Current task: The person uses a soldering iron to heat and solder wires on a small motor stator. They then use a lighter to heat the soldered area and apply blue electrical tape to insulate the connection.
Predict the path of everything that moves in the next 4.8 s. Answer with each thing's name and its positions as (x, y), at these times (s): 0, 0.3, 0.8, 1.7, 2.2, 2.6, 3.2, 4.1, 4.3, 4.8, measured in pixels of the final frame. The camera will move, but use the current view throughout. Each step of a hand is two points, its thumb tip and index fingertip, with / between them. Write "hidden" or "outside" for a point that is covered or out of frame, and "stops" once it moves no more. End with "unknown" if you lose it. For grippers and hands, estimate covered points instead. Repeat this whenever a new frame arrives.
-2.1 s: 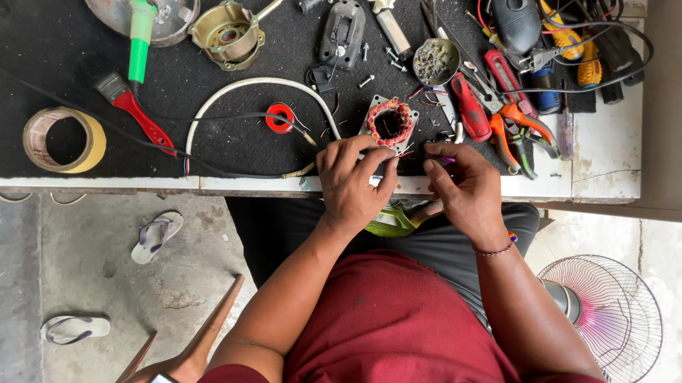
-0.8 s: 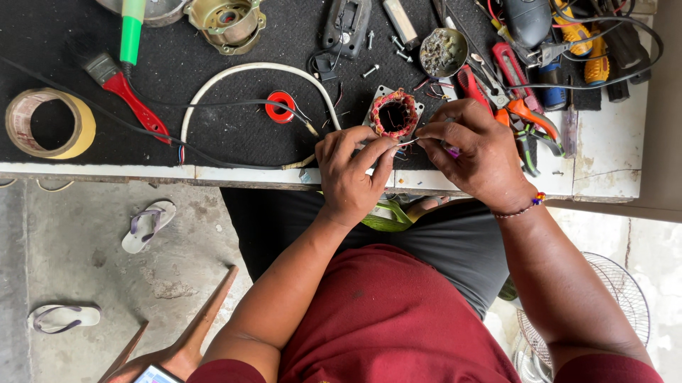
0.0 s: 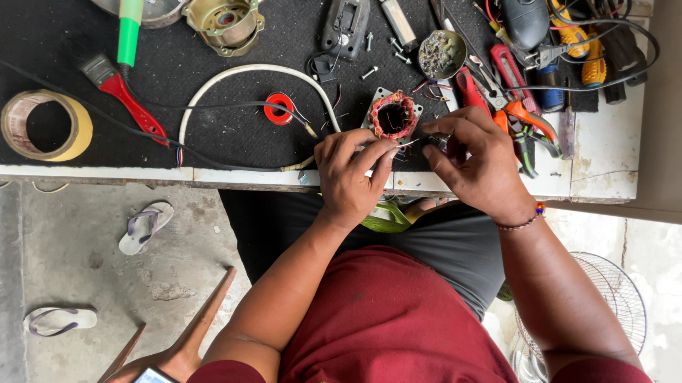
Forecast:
right hand: (427, 146)/(425, 128) (417, 142)/(416, 136) (433, 156)/(432, 137) (412, 158)/(410, 148) (425, 154)/(420, 147) (439, 149)/(441, 135) (416, 165)/(421, 158) (414, 156)/(417, 146) (426, 157)/(425, 148) (435, 156)/(431, 150)

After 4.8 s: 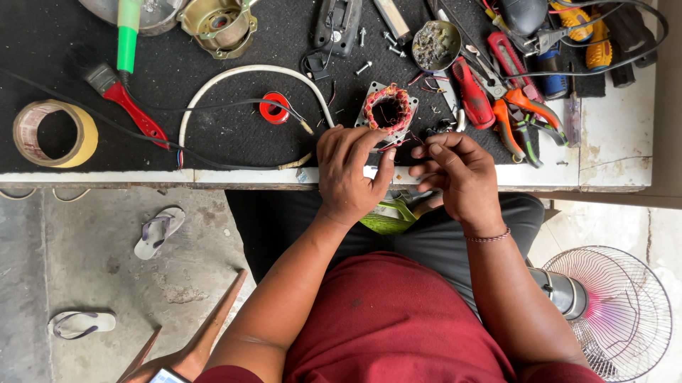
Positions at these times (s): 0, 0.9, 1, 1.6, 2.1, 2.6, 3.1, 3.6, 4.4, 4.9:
left hand: (393, 149)/(387, 131) (416, 143)/(426, 136) (416, 141)/(422, 136) (418, 140)/(417, 133) (420, 144)/(418, 132) (416, 140)/(416, 136) (415, 140)/(413, 135) (414, 139)/(415, 134) (420, 146)/(420, 131) (418, 144)/(417, 138)
right hand: (433, 148)/(429, 142) (432, 151)/(453, 119) (429, 152)/(449, 120) (422, 159)/(423, 157) (425, 158)/(425, 155) (424, 156)/(425, 156) (429, 157)/(428, 157) (434, 154)/(422, 157) (425, 156)/(425, 154) (420, 157)/(425, 153)

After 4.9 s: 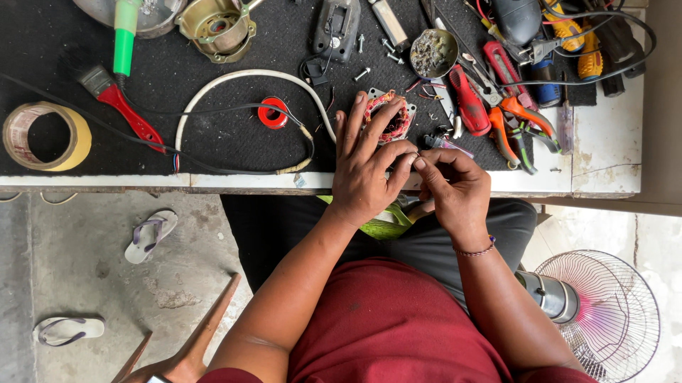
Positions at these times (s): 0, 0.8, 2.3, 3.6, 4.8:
left hand: (417, 150)/(416, 144) (416, 150)/(415, 146) (418, 151)/(417, 149) (400, 158)/(409, 141) (414, 147)/(418, 135)
right hand: (417, 163)/(423, 158) (422, 167)/(416, 169) (421, 168)/(416, 171) (448, 158)/(453, 147) (425, 149)/(422, 149)

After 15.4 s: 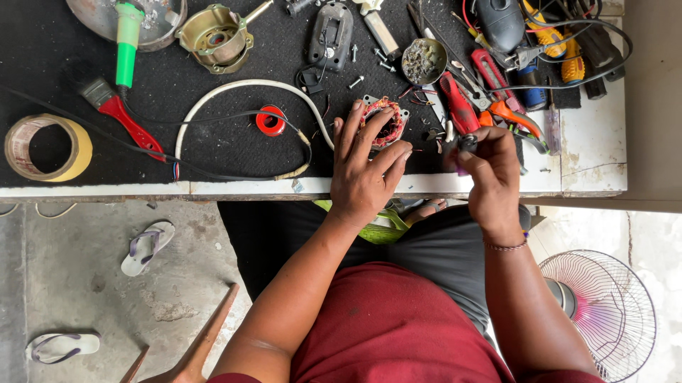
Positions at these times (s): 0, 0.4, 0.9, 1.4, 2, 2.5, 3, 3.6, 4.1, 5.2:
purple lighter: (465, 152) (450, 157) (448, 152) (434, 161) (438, 164) (441, 166) (443, 164) (438, 164) (439, 163) (430, 176)
right hand: (464, 152)/(470, 135) (423, 155)/(420, 149) (424, 146)/(429, 139) (446, 154)/(428, 154) (447, 150)/(441, 152) (426, 156)/(442, 146) (434, 154)/(447, 146) (421, 156)/(443, 144) (425, 153)/(445, 143) (441, 153)/(407, 173)

